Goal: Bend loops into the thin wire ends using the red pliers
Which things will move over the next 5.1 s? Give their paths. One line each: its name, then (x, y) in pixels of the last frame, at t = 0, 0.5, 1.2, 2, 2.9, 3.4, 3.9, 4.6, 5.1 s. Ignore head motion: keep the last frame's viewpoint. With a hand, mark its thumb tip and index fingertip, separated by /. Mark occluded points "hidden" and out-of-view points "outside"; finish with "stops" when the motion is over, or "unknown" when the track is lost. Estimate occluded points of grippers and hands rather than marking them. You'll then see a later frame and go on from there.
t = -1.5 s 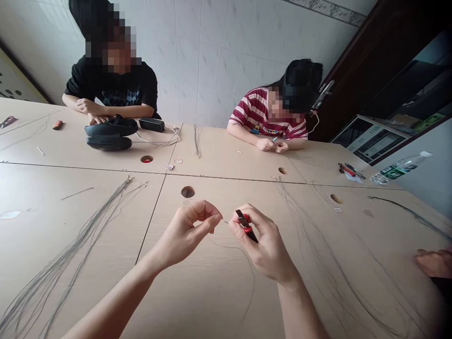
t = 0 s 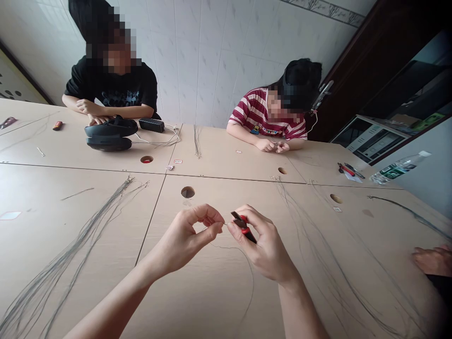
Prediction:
left hand: (218, 224)/(221, 230) (217, 224)/(219, 230) (218, 225)/(220, 232) (220, 222)/(221, 228) (218, 224)/(219, 232) (220, 228)/(218, 238) (222, 227)/(223, 226) (221, 225)/(219, 234) (215, 223)/(211, 231)
right hand: (233, 226)/(237, 234) (232, 223)/(235, 231) (231, 224)/(235, 233) (230, 222)/(234, 231) (227, 221)/(232, 232) (227, 230)/(231, 237) (232, 220)/(237, 231) (228, 226)/(233, 235) (228, 225)/(226, 225)

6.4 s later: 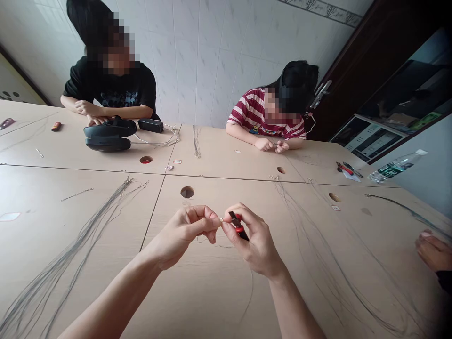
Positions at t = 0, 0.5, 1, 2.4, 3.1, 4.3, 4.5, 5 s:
red and black pliers: (238, 225) (238, 219) (244, 216) (245, 218) (250, 216) (245, 222) (244, 224) (240, 225)
right hand: (226, 224)/(229, 230) (225, 218)/(228, 226) (229, 217)/(230, 224) (230, 217)/(235, 230) (235, 216)/(239, 229) (231, 221)/(235, 233) (228, 224)/(234, 235) (227, 224)/(232, 232)

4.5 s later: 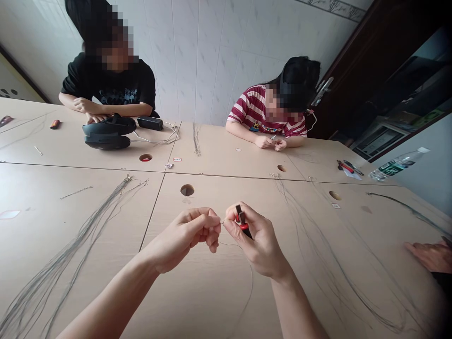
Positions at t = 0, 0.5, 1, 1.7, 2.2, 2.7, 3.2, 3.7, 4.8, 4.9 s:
left hand: (219, 218)/(215, 235) (219, 218)/(211, 233) (218, 220)/(217, 229) (220, 222)/(222, 225) (220, 221)/(221, 226) (219, 220)/(214, 230) (215, 219)/(215, 229) (221, 221)/(216, 232) (218, 222)/(220, 225) (218, 222)/(220, 226)
right hand: (227, 221)/(233, 232) (226, 222)/(231, 230) (227, 218)/(232, 230) (231, 215)/(235, 225) (230, 215)/(233, 227) (228, 222)/(227, 224) (230, 222)/(233, 228) stops

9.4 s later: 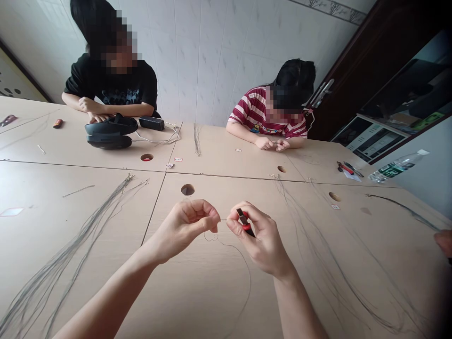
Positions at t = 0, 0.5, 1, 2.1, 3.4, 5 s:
red and black pliers: (245, 222) (244, 222) (244, 220) (242, 220) (257, 220) (256, 192)
single thin wire: (227, 245) (227, 245) (227, 245) (228, 245) (205, 196) (216, 197)
left hand: (219, 217)/(216, 226) (216, 214)/(216, 224) (222, 220)/(220, 225) (219, 211)/(219, 226) (149, 153)/(139, 144) unknown
right hand: (230, 220)/(236, 228) (229, 220)/(236, 229) (228, 218)/(236, 231) (228, 220)/(234, 230) (245, 218)/(249, 227) (244, 190)/(247, 200)

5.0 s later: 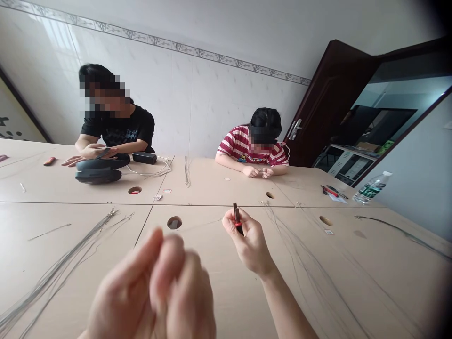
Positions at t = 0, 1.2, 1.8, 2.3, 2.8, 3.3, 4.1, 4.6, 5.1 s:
red and black pliers: (238, 219) (223, 232) (222, 234) (222, 233) (227, 226) (218, 234) (213, 237) stops
single thin wire: (198, 227) (208, 233) (207, 235) (208, 234) (204, 221) (198, 216) (204, 220) stops
right hand: (225, 217)/(230, 229) (213, 231)/(216, 239) (212, 234)/(214, 241) (211, 233)/(213, 240) (214, 227)/(213, 232) (211, 234)/(219, 246) (202, 242)/(208, 257) (201, 240)/(207, 256) (200, 237)/(208, 256)

